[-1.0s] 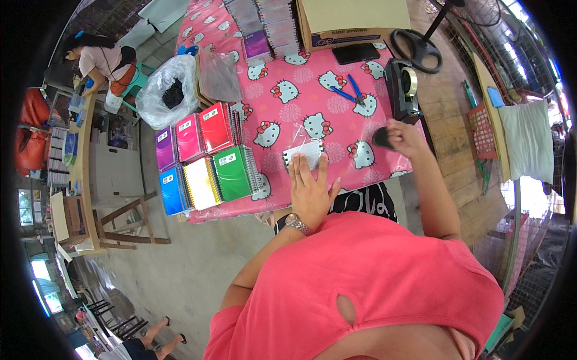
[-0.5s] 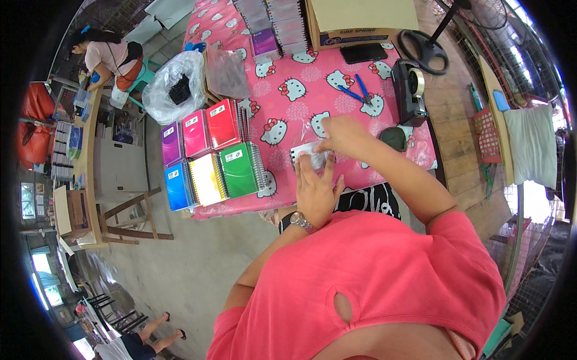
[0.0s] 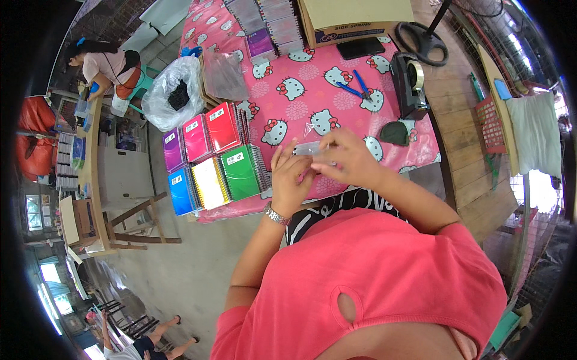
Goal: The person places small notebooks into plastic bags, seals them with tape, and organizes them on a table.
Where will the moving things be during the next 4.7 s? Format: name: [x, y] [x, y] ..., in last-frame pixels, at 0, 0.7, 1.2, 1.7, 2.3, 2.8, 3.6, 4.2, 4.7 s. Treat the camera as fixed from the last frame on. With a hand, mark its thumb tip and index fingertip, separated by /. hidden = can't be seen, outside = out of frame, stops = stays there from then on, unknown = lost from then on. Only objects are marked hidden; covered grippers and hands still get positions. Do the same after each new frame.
plastic-wrapped pack of small spiral notebooks: [308, 154] [316, 157] [308, 156] [314, 154] [314, 153] [321, 157] [325, 157] [288, 129] [257, 39]
strip of clear tape: hidden hidden hidden hidden [425, 95] [363, 105] hidden hidden hidden
left hand: [313, 171]/[313, 162] [308, 163]/[307, 149] [309, 164]/[306, 161] [305, 158]/[299, 158] [307, 150]/[303, 141] [309, 143]/[311, 141] [314, 150]/[313, 137] [298, 171]/[281, 154] [321, 177]/[309, 160]
right hand: [319, 168]/[318, 156] [325, 158]/[315, 132] [317, 166]/[309, 140] [337, 126]/[338, 98] [428, 100]/[427, 104] [370, 108]/[372, 112] [333, 149]/[332, 148] [293, 133]/[303, 106] [255, 55]/[255, 43]

